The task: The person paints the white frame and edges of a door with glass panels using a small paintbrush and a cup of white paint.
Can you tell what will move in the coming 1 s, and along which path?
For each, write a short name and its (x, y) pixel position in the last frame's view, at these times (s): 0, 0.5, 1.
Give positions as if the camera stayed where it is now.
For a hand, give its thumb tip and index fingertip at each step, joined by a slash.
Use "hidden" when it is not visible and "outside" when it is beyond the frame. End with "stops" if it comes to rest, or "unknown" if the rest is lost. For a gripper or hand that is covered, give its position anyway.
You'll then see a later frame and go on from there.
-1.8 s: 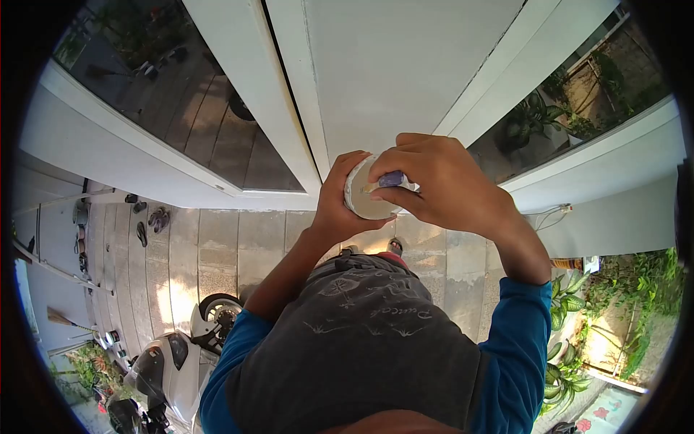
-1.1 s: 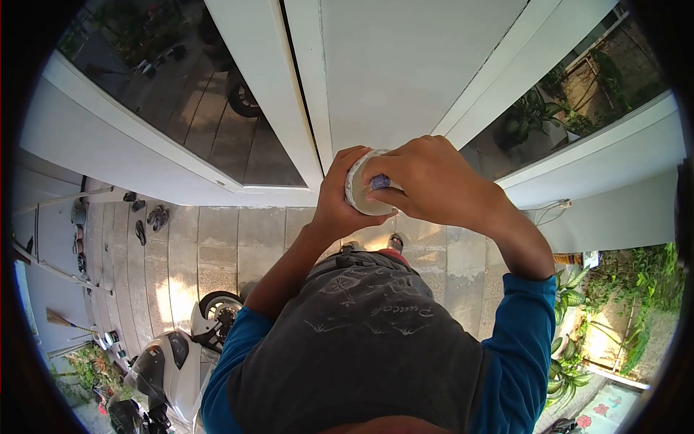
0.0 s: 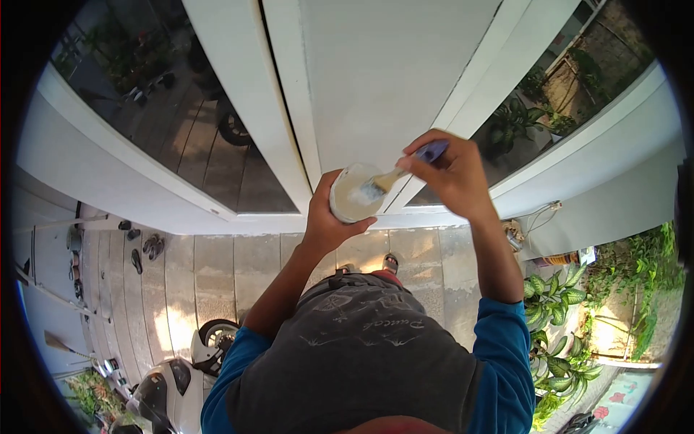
small paintbrush with purple-tipped handle: (399, 170) (416, 155) (472, 122)
right hand: (403, 159)/(408, 155) (443, 132)/(440, 134) (503, 116)/(493, 118)

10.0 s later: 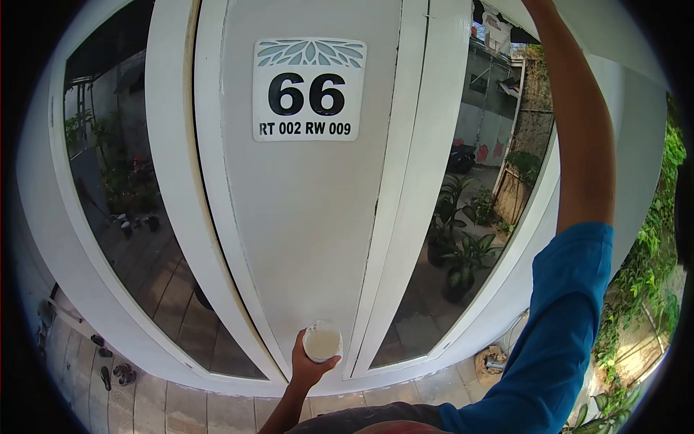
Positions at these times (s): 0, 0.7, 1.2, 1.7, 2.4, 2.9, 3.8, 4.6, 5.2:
cup of white paint: hidden (311, 355) (321, 373) (315, 374) (304, 375) (304, 365) (303, 364) (311, 362) (308, 361)
small paintbrush with purple-tipped handle: hidden (543, 81) (381, 347) (321, 366) (305, 366) (308, 361) (305, 361) (327, 352) (329, 353)

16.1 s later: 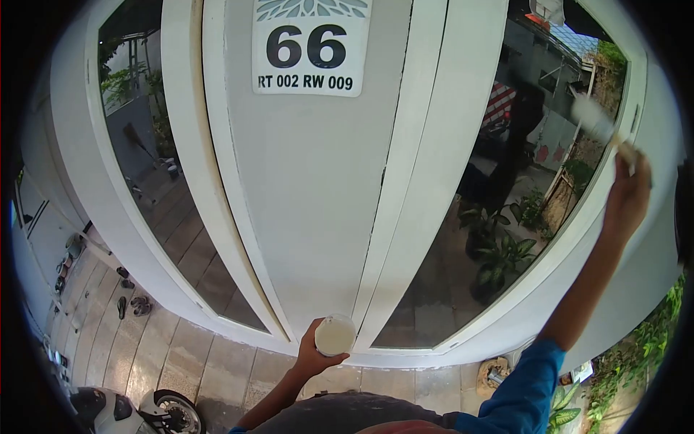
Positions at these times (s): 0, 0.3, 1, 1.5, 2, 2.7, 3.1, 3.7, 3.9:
cup of white paint: (334, 335) (306, 346) (239, 351) (246, 343) (301, 334) (340, 331) (344, 336) stops
small paintbrush with purple-tipped handle: (612, 137) (424, 293) (297, 297) (300, 299) (352, 307) (354, 332) (353, 341) (355, 329) (356, 329)
left hand: (349, 355)/(332, 322) (320, 369)/(305, 331) (251, 374)/(237, 336) (256, 365)/(244, 328) (313, 355)/(299, 316) (351, 354)/(334, 306) (359, 361)/(344, 311) (355, 360)/(336, 313) (356, 360)/(337, 313)
right hand: (644, 164)/(636, 147) (453, 292)/(451, 288) (322, 291)/(317, 289) (322, 294)/(319, 293) (372, 300)/(375, 288) (357, 340)/(358, 329) (355, 345)/(356, 340) (354, 336)/(361, 324) (358, 333)/(364, 319)

